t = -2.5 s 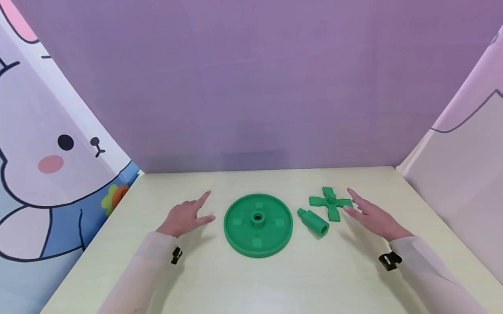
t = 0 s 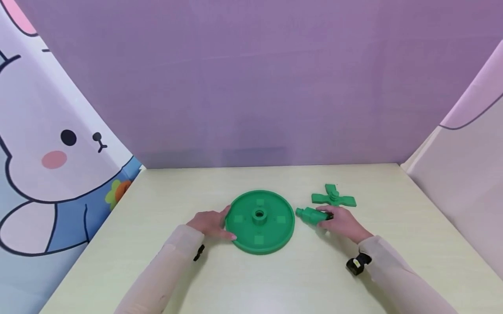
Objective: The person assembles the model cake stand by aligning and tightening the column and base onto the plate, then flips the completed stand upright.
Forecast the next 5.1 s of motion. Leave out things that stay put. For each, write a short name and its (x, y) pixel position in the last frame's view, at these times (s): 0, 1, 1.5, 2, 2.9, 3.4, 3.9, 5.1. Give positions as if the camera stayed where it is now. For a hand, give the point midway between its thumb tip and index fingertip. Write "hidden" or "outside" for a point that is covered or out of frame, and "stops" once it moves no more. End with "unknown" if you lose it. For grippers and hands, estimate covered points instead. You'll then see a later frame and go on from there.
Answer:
green cylindrical column: (312, 215) (306, 204) (296, 203) (288, 201) (277, 201) (272, 202) (266, 200) (262, 201)
right hand: (315, 218) (311, 203) (300, 201) (292, 199) (279, 199) (274, 198) (264, 192) (254, 195)

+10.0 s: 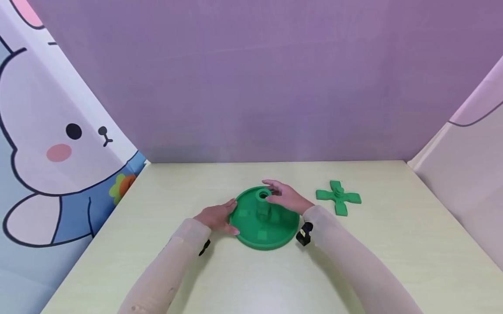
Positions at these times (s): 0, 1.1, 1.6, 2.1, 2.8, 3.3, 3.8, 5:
right hand: (261, 191) (260, 197) (262, 195) (260, 198) (262, 197) (262, 198) (260, 198) (276, 194)

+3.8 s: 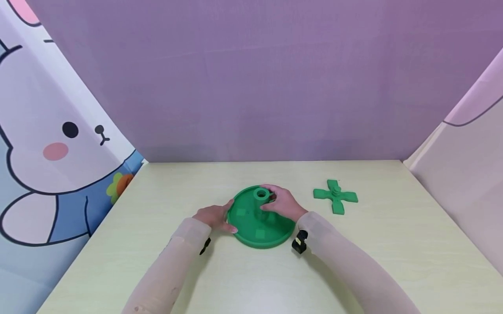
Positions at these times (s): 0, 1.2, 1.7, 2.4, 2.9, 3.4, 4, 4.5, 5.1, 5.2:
right hand: (258, 197) (273, 193) (314, 188) (343, 190) (344, 196) stops

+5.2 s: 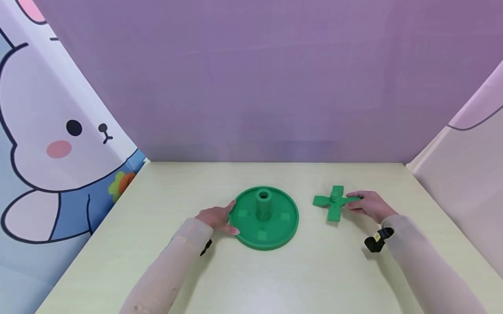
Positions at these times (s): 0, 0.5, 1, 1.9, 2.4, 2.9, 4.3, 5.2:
green cross-shaped base: (336, 201) (333, 202) (325, 193) (301, 187) (287, 184) (276, 184) (262, 188) (263, 193)
right hand: (345, 202) (342, 202) (335, 195) (309, 190) (294, 188) (282, 188) (273, 197) (270, 202)

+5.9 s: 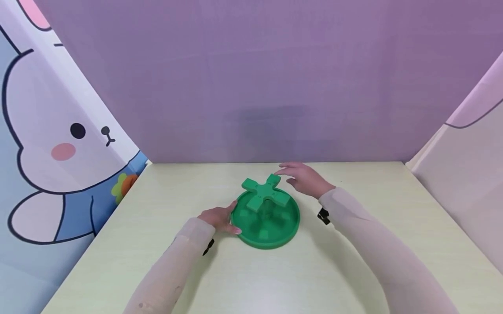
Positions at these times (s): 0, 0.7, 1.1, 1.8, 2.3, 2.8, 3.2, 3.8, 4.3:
right hand: (281, 179) (269, 187) (268, 189) (270, 194) (266, 198) (270, 189) (267, 194) (266, 197) (266, 190)

